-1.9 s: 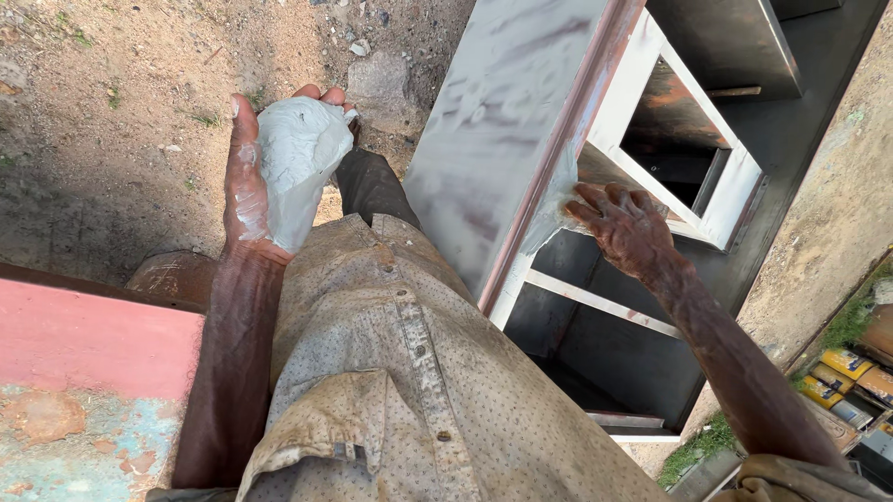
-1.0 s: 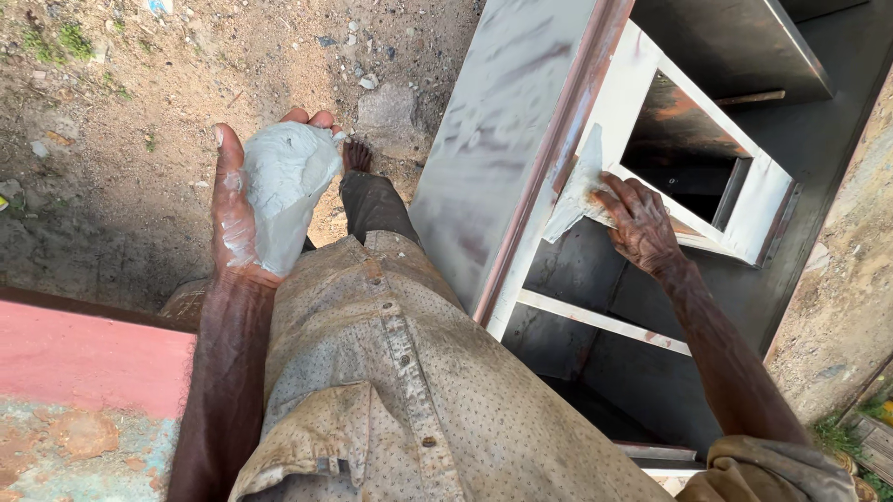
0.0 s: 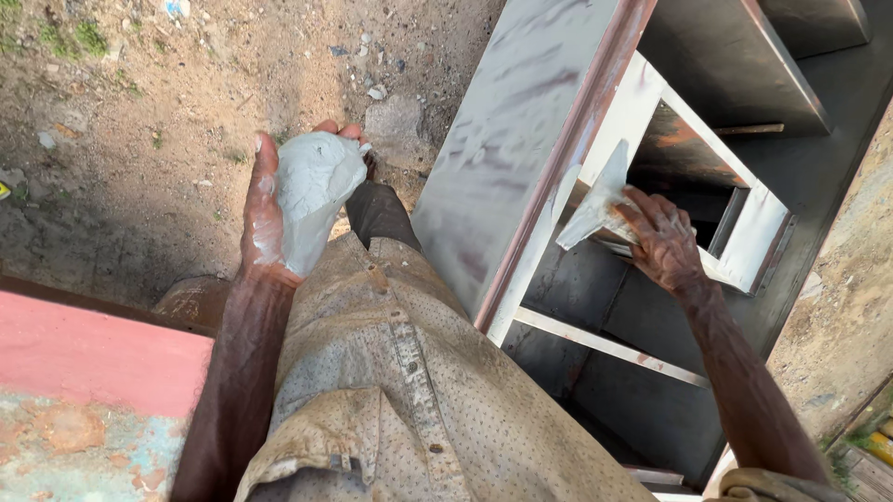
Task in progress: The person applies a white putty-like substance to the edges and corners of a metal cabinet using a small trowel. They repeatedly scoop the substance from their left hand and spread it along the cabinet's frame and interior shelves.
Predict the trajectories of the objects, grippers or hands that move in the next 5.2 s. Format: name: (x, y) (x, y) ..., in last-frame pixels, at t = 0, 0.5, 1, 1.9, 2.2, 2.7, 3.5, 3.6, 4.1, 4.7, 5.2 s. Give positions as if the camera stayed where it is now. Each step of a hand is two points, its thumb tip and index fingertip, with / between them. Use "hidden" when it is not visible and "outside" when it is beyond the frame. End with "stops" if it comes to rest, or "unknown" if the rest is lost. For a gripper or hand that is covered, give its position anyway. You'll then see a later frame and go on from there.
putty-coated T-shaped scraper: (603, 205) (573, 186) (592, 211) (606, 159) (596, 166) (596, 151) (643, 166) (646, 141) (614, 142) (628, 136) (612, 101)
lump of pale grey putty: (315, 190) (287, 192) (300, 192) (359, 150) (351, 138) (340, 113) (317, 61) (337, 49) (387, 42) (384, 33) (377, 33)
left hand: (249, 136)/(330, 123) (211, 146)/(299, 125) (226, 142)/(312, 126) (307, 86)/(374, 89) (298, 76)/(367, 82) (280, 47)/(358, 55) outside/(342, 3) outside outside outside outside
right hand: (635, 246)/(612, 204) (613, 209)/(585, 190) (631, 228)/(602, 207) (636, 197)/(621, 162) (623, 195)/(605, 167) (639, 168)/(611, 149) (671, 202)/(649, 167) (664, 187)/(655, 145) (639, 166)/(623, 140) (659, 155)/(640, 127) (651, 118)/(624, 100)

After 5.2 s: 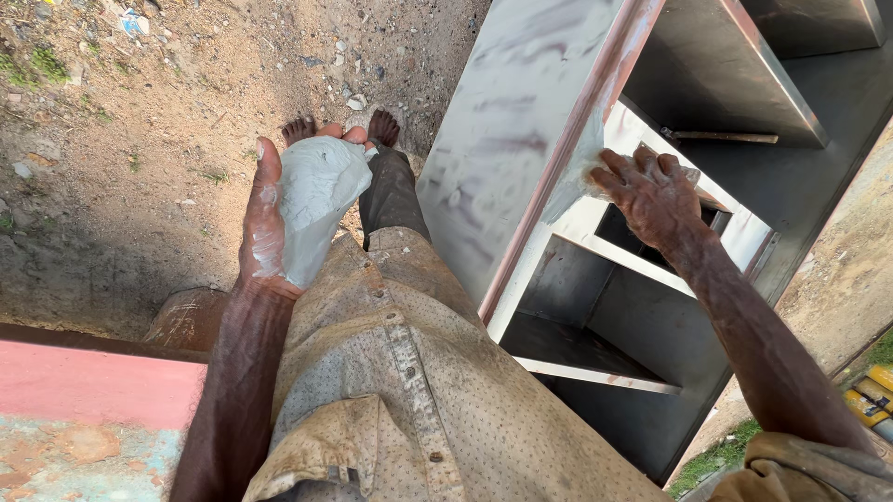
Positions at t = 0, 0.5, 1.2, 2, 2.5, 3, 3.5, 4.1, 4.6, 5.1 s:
putty-coated T-shaped scraper: (582, 172) (607, 183) (417, 222) (629, 148) (597, 159) (604, 137) (601, 137) (638, 105) (652, 99) (626, 86)
lump of pale grey putty: (320, 197) (323, 195) (415, 126) (311, 65) (335, 88) (340, 85) (316, 90) (357, 66) (374, 58) (347, 56)
left hand: (256, 147)/(336, 132) (258, 143)/(341, 126) (369, 67)/(434, 69) outside (267, 5)/(349, 21) (269, 10)/(356, 17) (237, 19)/(326, 21) outside outside outside
right hand: (620, 194)/(594, 172) (645, 210)/(614, 194) (428, 303)/(434, 228) (647, 208)/(640, 162) (622, 193)/(608, 165) (646, 166)/(616, 141) (633, 165)/(609, 143) (667, 151)/(657, 108) (687, 137)/(668, 98) (671, 105)/(637, 81)

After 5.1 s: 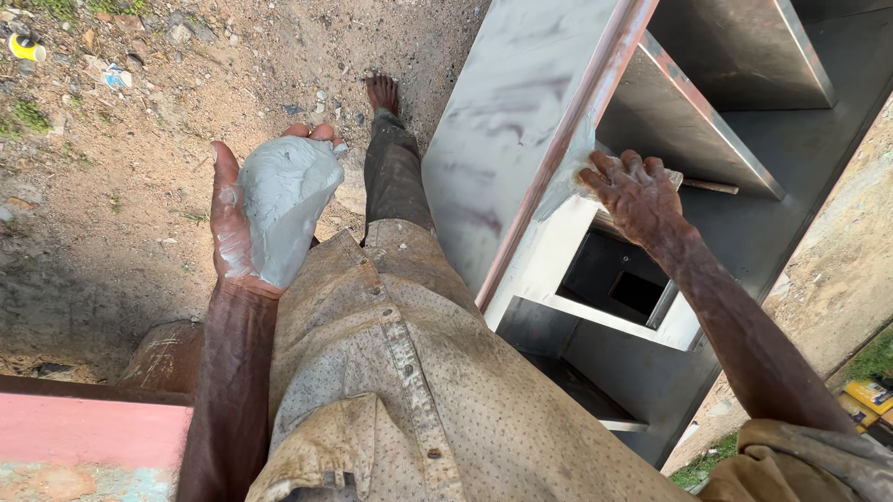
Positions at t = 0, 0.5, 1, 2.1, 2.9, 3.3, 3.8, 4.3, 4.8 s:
putty-coated T-shaped scraper: (573, 173) (611, 209) (592, 134) (594, 127) (617, 104) (625, 82) (618, 81) (681, 72) (649, 57)
lump of pale grey putty: (289, 198) (305, 200) (349, 146) (325, 128) (374, 97) (396, 85) (345, 79) (397, 56) (441, 38)
left hand: (208, 153)/(300, 131) (227, 148)/(320, 131) (282, 80)/(364, 76) (246, 57)/(337, 60) (307, 13)/(380, 30) outside/(409, 20) outside/(352, 12) outside outside
right hand: (613, 194)/(583, 169) (641, 219)/(614, 201) (625, 170)/(608, 144) (630, 151)/(605, 131) (651, 133)/(633, 107) (667, 105)/(645, 80) (654, 103)/(629, 82) (705, 128)/(691, 82) (678, 84)/(661, 60)

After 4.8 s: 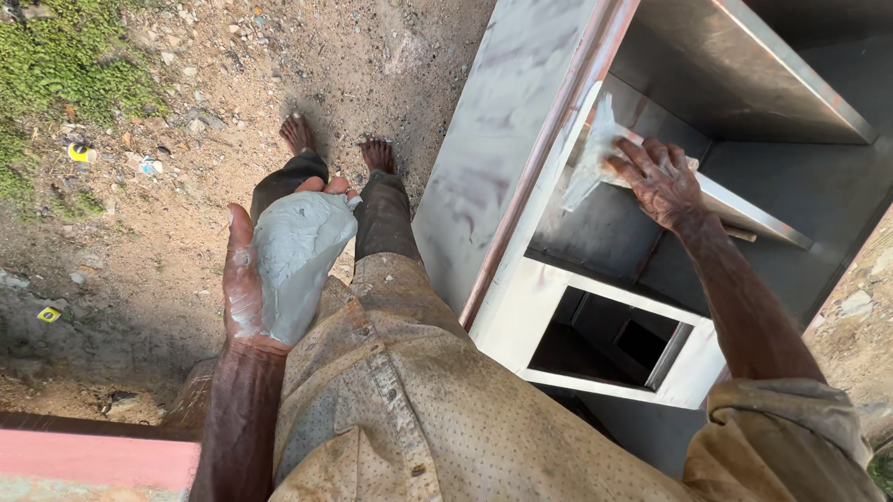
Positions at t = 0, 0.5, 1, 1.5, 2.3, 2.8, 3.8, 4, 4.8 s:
putty-coated T-shaped scraper: (599, 156) (587, 144) (590, 130) (588, 140) (612, 99) (621, 80) (673, 112) (665, 56) (657, 34)
lump of pale grey putty: (300, 255) (298, 196) (268, 174) (262, 176) (327, 111) (337, 92) (319, 92) (332, 86) (384, 47)
left hand: (224, 212)/(315, 183) (223, 145)/(324, 135) (183, 112)/(296, 109) (177, 116)/(287, 116) (253, 28)/(345, 54) (258, 12)/(363, 37) (236, 14)/(339, 31) (251, 4)/(354, 27) outside/(403, 4)
right hand: (631, 182)/(609, 161) (624, 175)/(601, 155) (638, 161)/(601, 134) (641, 168)/(607, 148) (644, 124)/(629, 96) (674, 111)/(634, 83) (716, 142)/(681, 104) (704, 110)/(684, 60) (694, 68)/(675, 35)

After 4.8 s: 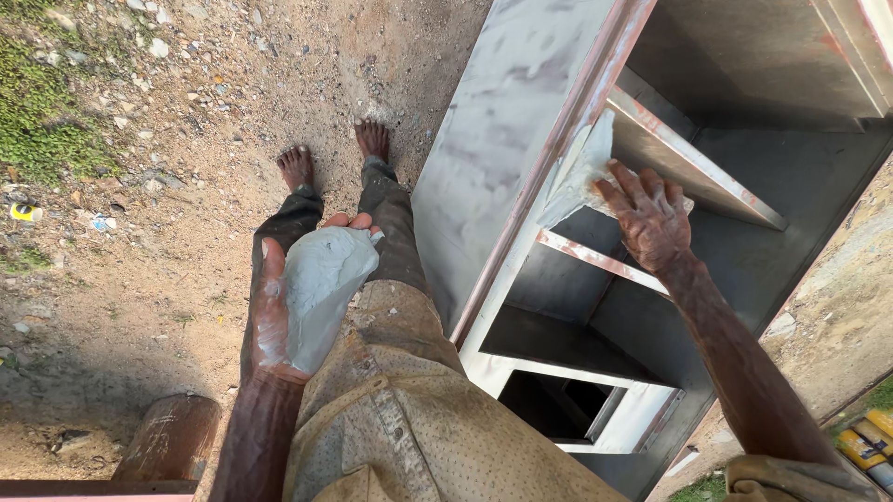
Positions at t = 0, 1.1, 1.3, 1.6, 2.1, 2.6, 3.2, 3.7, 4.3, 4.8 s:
putty-coated T-shaped scraper: (587, 179) (627, 206) (663, 180) (573, 318) (240, 316) (549, 359) (645, 242) outside outside outside
lump of pale grey putty: (325, 289) (302, 292) (329, 272) (332, 301) (39, 237) (450, 307) outside outside outside outside
left hand: (258, 249)/(345, 223) (218, 237)/(318, 204) (251, 216)/(348, 183) (201, 192)/(388, 191) unknown
right hand: (618, 210)/(601, 185) (661, 221)/(636, 198) (658, 224)/(666, 169) (607, 385)/(565, 299) (288, 390)/(284, 345) (544, 437)/(544, 313) (727, 274)/(654, 118) outside/(820, 132) (881, 96)/outside outside

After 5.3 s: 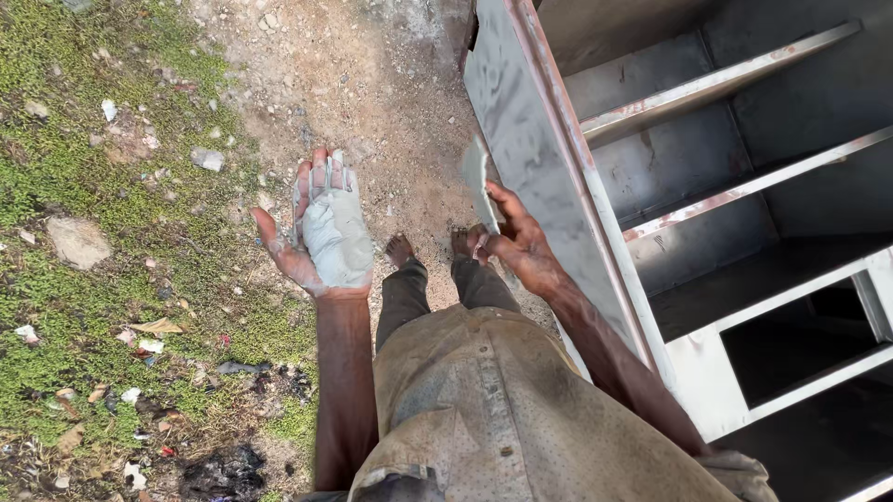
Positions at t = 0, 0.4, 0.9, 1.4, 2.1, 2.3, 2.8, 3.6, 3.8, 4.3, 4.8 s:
putty-coated T-shaped scraper: (481, 191) (520, 221) (442, 261) (601, 202) (622, 164) (619, 170) (619, 144) (600, 156) (599, 156) (605, 125) (616, 116)
lump of pale grey putty: (338, 238) (386, 245) (431, 218) (382, 236) (471, 299) (487, 306) (494, 303) (485, 314) (486, 311) (495, 296) (501, 287)
left hand: (249, 215)/(311, 157) (326, 207)/(403, 178) (437, 174)/(430, 186) (352, 191)/(383, 197) (429, 277)/(457, 260) (442, 287)/(467, 269) (452, 290)/(475, 271) (443, 304)/(463, 280) (443, 300)/(464, 276) (450, 281)/(473, 259) (455, 269)/(477, 249)
right hand: (484, 243)/(482, 183) (543, 244)/(501, 227) (466, 302)/(451, 254) (613, 239)/(593, 207) (667, 168)/(629, 161) (659, 164)/(625, 164) (666, 148)/(629, 144) (640, 151)/(607, 156) (639, 152)/(606, 154) (643, 119)/(616, 118) (652, 108)/(620, 110)

